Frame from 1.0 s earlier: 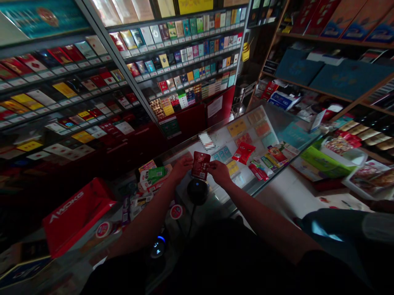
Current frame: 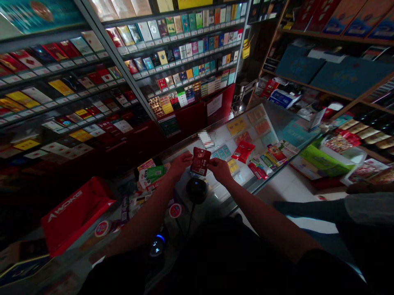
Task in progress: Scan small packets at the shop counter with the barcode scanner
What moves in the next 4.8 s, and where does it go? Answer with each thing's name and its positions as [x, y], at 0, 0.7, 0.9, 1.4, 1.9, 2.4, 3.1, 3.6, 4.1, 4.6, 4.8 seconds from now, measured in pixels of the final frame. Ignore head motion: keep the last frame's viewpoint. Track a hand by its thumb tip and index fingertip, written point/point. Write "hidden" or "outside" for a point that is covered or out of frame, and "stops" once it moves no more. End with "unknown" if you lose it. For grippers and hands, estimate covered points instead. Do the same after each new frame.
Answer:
dark red snack packet: [200, 161] [203, 158] [202, 159] [200, 163] [206, 159] [208, 163] [211, 166] [214, 165] [222, 164] [252, 163] [264, 163]
right hand: [207, 165]/[207, 164] [209, 160]/[210, 161] [208, 162]/[208, 161] [207, 166]/[207, 166] [208, 164]/[209, 163] [219, 160]/[222, 160] [221, 167]/[224, 168] [225, 166]/[227, 165] [234, 165]/[236, 165] unknown

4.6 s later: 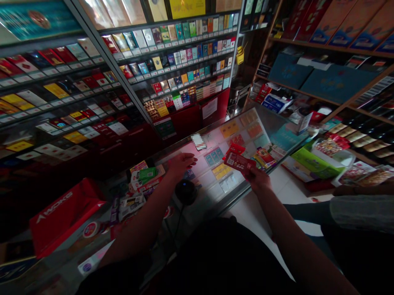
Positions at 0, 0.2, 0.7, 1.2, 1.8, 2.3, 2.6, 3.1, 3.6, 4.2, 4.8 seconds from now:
dark red snack packet: [240, 166] [253, 165] stops
green and white snack packet: [145, 175] [145, 175] [145, 175] [145, 176] [146, 175] [148, 174] [147, 175] [150, 171] [171, 171] [180, 169] [184, 167]
left hand: [195, 160]/[193, 157] [190, 161]/[188, 158] [187, 164]/[186, 166] [140, 177]/[140, 176] [138, 183]/[139, 173] [139, 180]/[144, 170] [138, 182]/[140, 172] [141, 182]/[143, 166] [157, 182]/[163, 164] [165, 169]/[167, 166] [172, 162]/[170, 161]

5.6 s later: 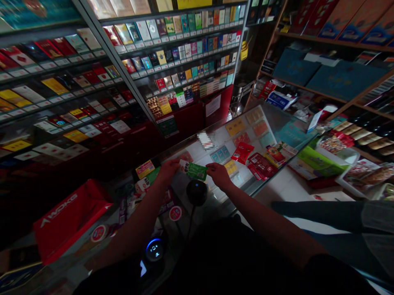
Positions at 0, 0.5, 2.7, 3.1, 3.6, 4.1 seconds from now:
green and white snack packet: [193, 170] [199, 166] [262, 166] stops
left hand: [182, 165]/[181, 162] [188, 162]/[186, 160] [215, 171]/[214, 169] [149, 181]/[145, 177] [152, 184]/[141, 182] [143, 183]/[142, 182]
right hand: [207, 171]/[205, 167] [214, 166]/[213, 163] [280, 174]/[280, 174] [268, 184]/[269, 183] [251, 185]/[252, 183] [206, 165]/[207, 163]

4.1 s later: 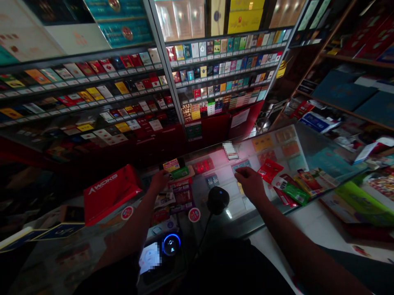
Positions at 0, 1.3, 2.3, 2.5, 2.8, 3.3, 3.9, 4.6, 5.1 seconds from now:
green and white snack packet: [177, 174] [204, 173] [223, 176] [222, 177] [223, 177] [234, 172] [241, 175] [255, 181] [285, 187]
left hand: [170, 178]/[169, 176] [193, 171]/[189, 168] [212, 166]/[208, 164] [212, 168]/[208, 165] [212, 167]/[208, 164] [220, 163]/[216, 161] [227, 164]/[222, 161] [242, 170]/[237, 166] [257, 165]/[263, 170]
right hand: [236, 174]/[236, 172] [220, 169]/[220, 165] [236, 178]/[237, 175] [235, 180]/[236, 176] [237, 180]/[237, 176] [255, 173]/[251, 173] [269, 174]/[262, 176] [278, 184]/[273, 184] [305, 190]/[301, 192]

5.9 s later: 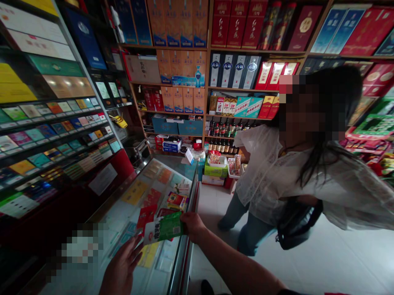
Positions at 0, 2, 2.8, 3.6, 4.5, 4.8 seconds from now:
left hand: [136, 240]/[137, 235] outside unknown
right hand: [177, 216]/[181, 216] [102, 271]/[109, 264] outside outside outside outside

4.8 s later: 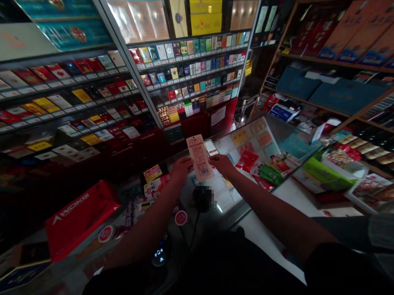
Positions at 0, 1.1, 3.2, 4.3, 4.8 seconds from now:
pale pink snack packet: [199, 157] [213, 161] [267, 172] [254, 164] [254, 164]
left hand: [197, 159]/[193, 159] [208, 164]/[205, 163] [271, 179]/[265, 177] [139, 175]/[139, 181] [142, 173]/[144, 178]
right hand: [209, 162]/[207, 161] [219, 172]/[219, 172] [276, 166]/[275, 166] [169, 167]/[166, 166] unknown

